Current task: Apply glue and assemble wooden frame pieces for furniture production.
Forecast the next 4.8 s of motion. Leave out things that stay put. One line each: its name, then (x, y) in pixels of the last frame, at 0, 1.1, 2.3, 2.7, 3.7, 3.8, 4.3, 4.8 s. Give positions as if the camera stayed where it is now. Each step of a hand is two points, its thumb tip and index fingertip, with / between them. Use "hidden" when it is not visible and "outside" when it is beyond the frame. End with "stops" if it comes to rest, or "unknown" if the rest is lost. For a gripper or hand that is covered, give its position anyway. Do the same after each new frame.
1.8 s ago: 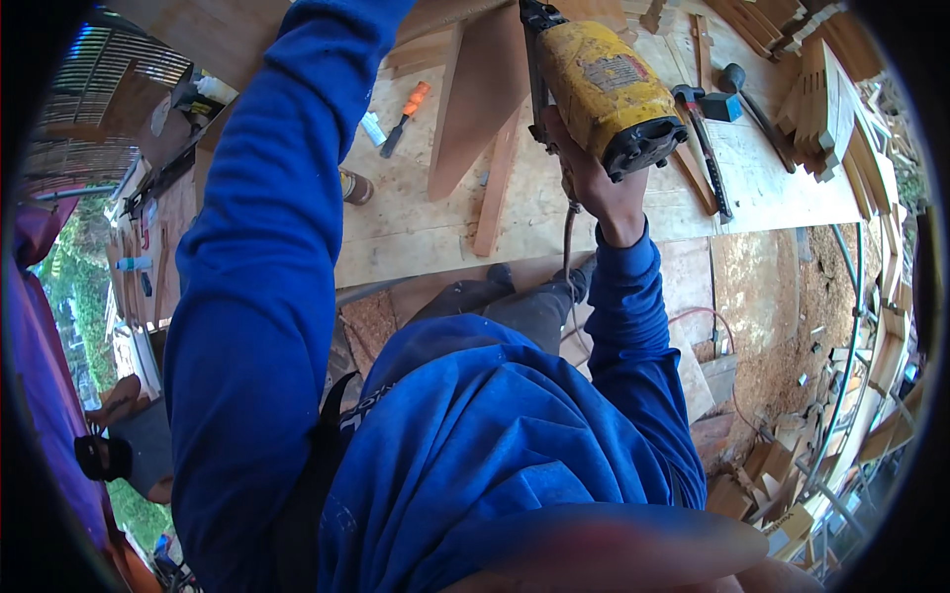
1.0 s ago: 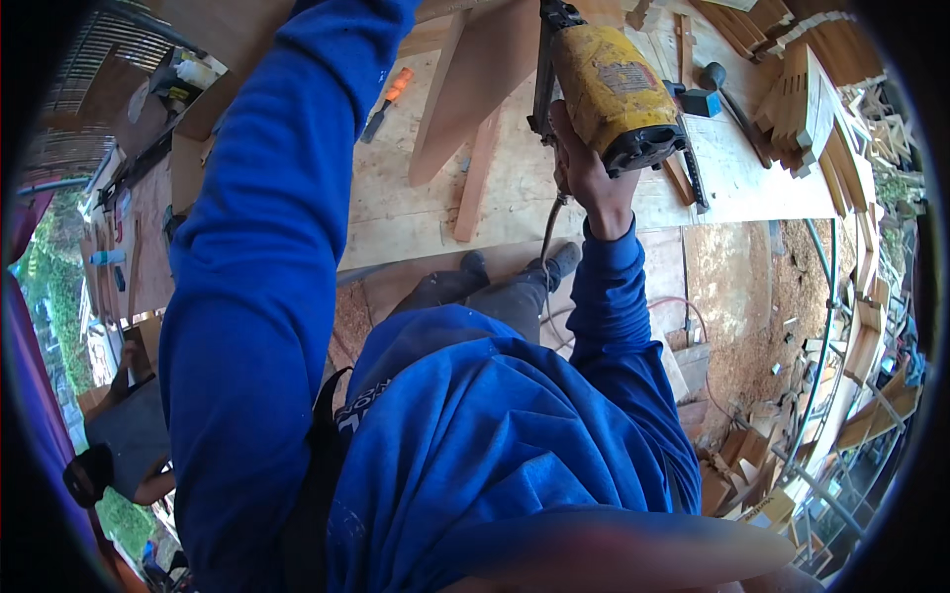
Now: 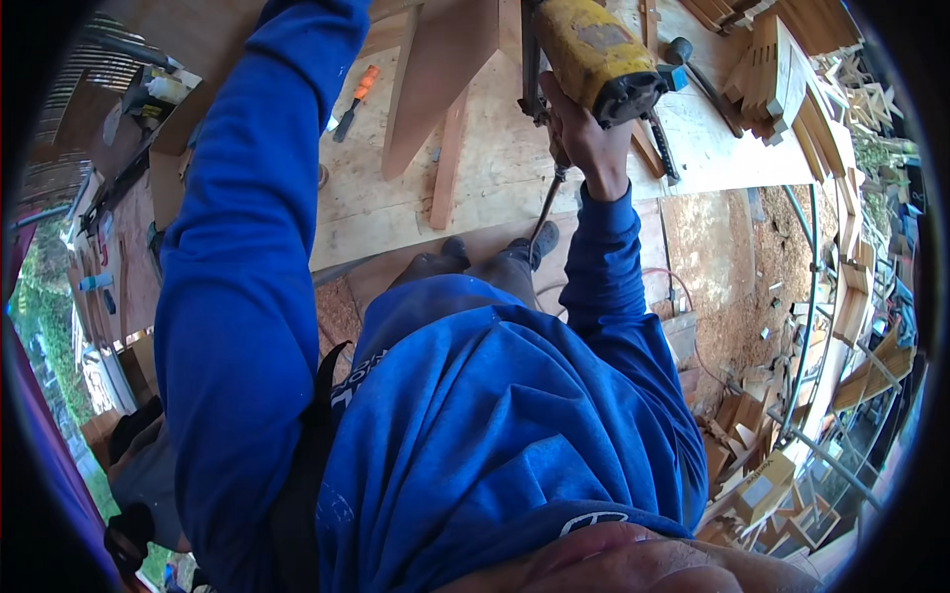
yellow pneumatic nail gun: (594, 56) (712, 121) (702, 127) stops
assembled wooden chair side frame: (442, 52) outside outside outside outside outside (436, 22) outside
blue sanding sponge: (675, 77) (675, 77) outside outside (713, 24) (670, 44) hidden hidden
left hand: outside outside outside outside outside outside (364, 118)/(336, 95) (337, 31)/outside
right hand: (533, 73)/(547, 66) (707, 142)/(715, 142) (608, 8)/outside outside (697, 27)/(721, 11) (658, 43)/(689, 23) (562, 40)/(540, 35) (676, 94)/(640, 100)

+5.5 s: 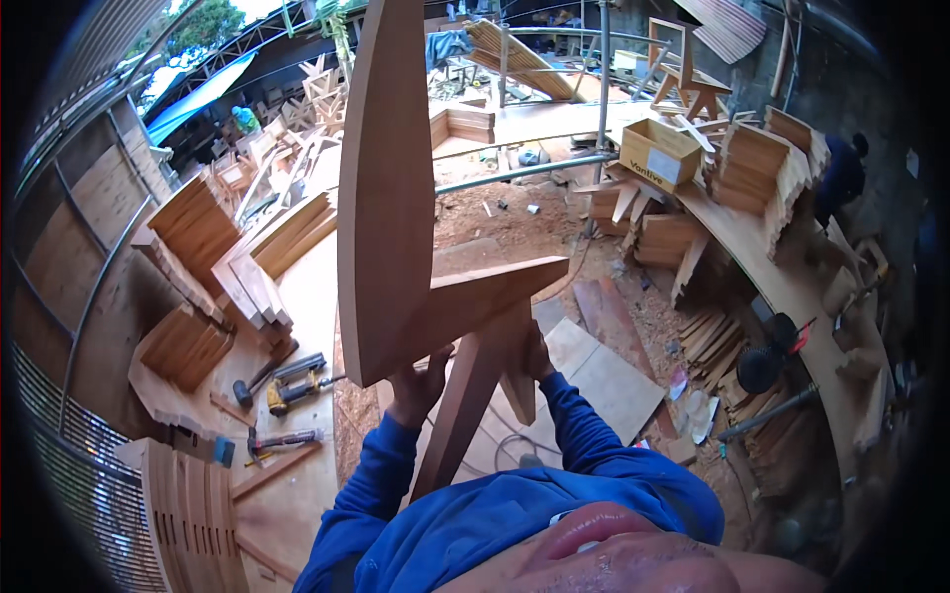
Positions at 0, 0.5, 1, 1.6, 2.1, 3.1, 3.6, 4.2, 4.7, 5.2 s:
assembled wooden chair side frame: (438, 311) (509, 191) (487, 103) (452, 120) (432, 93) (441, 90) (440, 88) (411, 85) hidden hidden
left hand: (445, 345)/(434, 332) (514, 222)/(498, 199) (461, 183)/(452, 169) (427, 196)/(413, 189) (420, 148)/(413, 144) (425, 135)/(415, 132) (426, 135)/(418, 132) (416, 100)/(404, 95) (459, 99)/(463, 108) (539, 227)/(548, 239)
right hand: (533, 325)/(509, 320) (558, 255)/(532, 253) (486, 133)/(473, 136) (479, 171)/(488, 165) (469, 126)/(472, 127) (481, 125)/(487, 116) (482, 123)/(488, 117) (450, 107)/(455, 95) (383, 184)/(367, 179) (389, 311)/(379, 321)

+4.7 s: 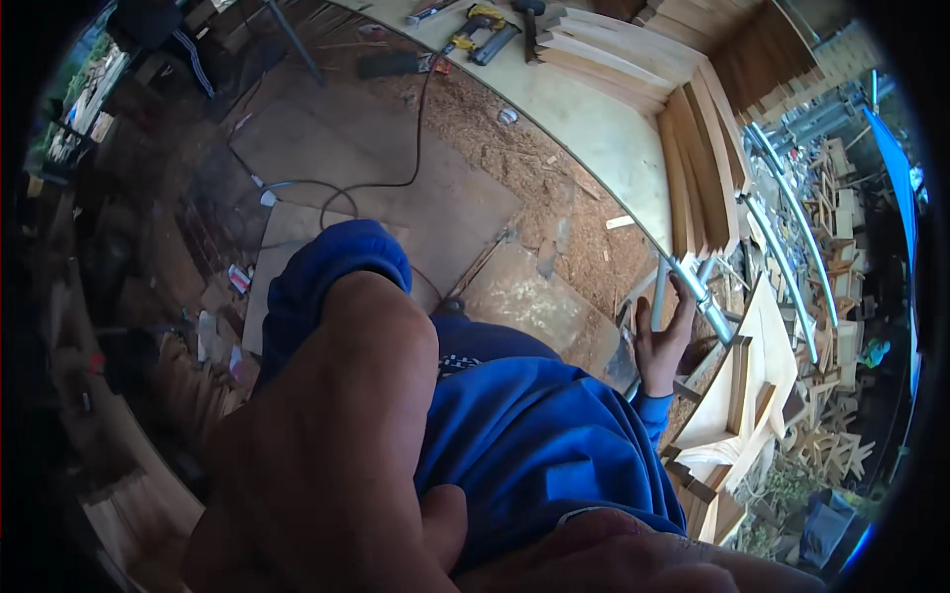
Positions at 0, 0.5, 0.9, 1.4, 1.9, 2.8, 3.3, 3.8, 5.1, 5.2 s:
left hand: (347, 566)/(331, 518) (139, 172)/(132, 156) (271, 203)/(269, 205) (236, 121)/(233, 126) (281, 68)/(283, 73) (234, 91)/(229, 95) outside outside outside outside
right hand: (647, 303)/(677, 280) (424, 120)/(421, 97) (329, 60)/(333, 56) outside outside outside outside outside outside outside

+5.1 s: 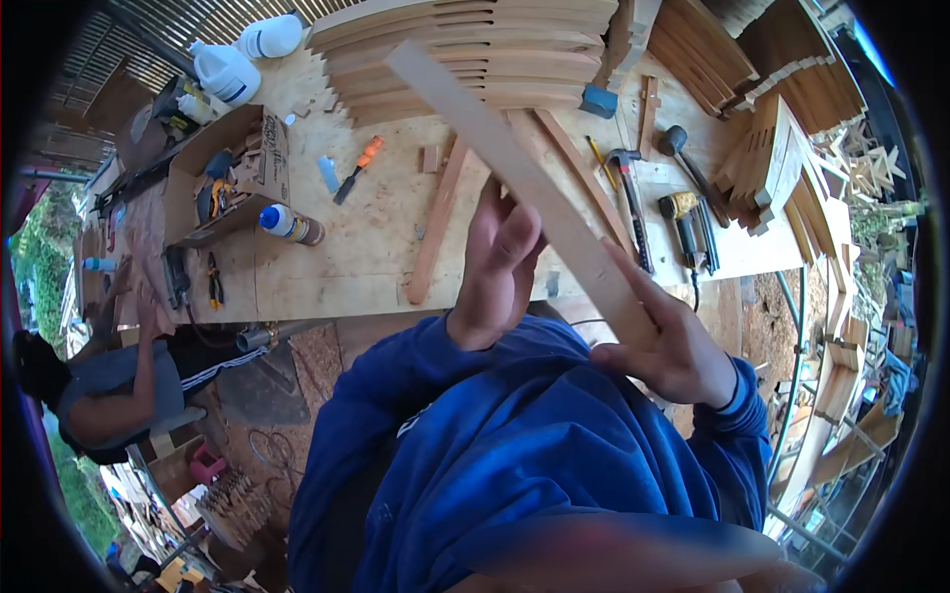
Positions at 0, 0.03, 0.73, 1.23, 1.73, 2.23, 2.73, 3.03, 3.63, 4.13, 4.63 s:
V-shaped wooden leg piece: (527, 185) (493, 186) (455, 157) (511, 168) (509, 155) (512, 150) (513, 158) (515, 162) (513, 158) (514, 141) (523, 164)
left hand: (523, 218)/(531, 165) (522, 216)/(520, 169) (378, 294)/(416, 222) (477, 273)/(451, 220) (476, 244)/(448, 196) (478, 245)/(458, 206) (478, 241)/(442, 206) (478, 246)/(445, 211) unknown
right hand: (596, 365)/(611, 243) (574, 366)/(589, 250) (526, 279)/(556, 210) (578, 256)/(599, 199) (569, 231)/(581, 190) (573, 232)/(582, 202) (575, 234)/(584, 192) (577, 243)/(587, 201) (576, 235)/(587, 194) (576, 221)/(586, 179) (589, 232)/(583, 231)

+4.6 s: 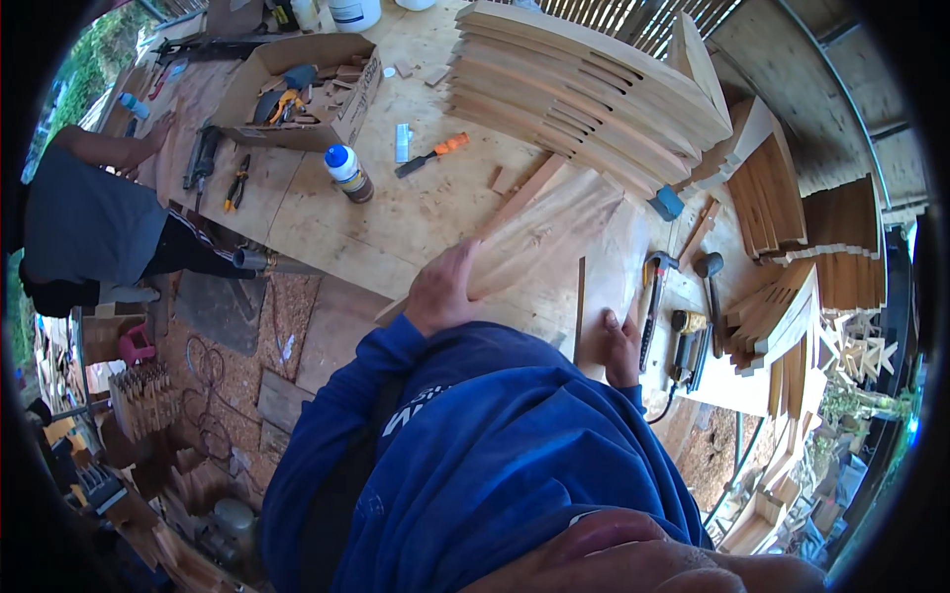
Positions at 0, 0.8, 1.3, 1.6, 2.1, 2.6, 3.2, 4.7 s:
V-shaped wooden leg piece: (586, 230) (493, 237) (483, 253) (489, 260) (494, 246) (513, 250) (521, 265) (518, 274)
orange-handled chisel: (432, 154) (432, 154) (432, 154) (432, 154) (441, 153) (664, 213) (648, 240) (641, 154)
left hand: (477, 291)/(475, 237) (410, 248)/(384, 218) (446, 257)/(432, 184) (455, 256)/(451, 232) (458, 246)/(460, 226) (517, 245)/(502, 220) (534, 236)/(524, 217) (528, 237)/(539, 211)
right hand: (609, 314)/(604, 310) (532, 290)/(551, 257) (553, 295)/(552, 258) (499, 197)/(493, 171) (458, 153)/(452, 142) (717, 196)/(692, 156) (785, 242)/(720, 162) (623, 150)/(588, 111)

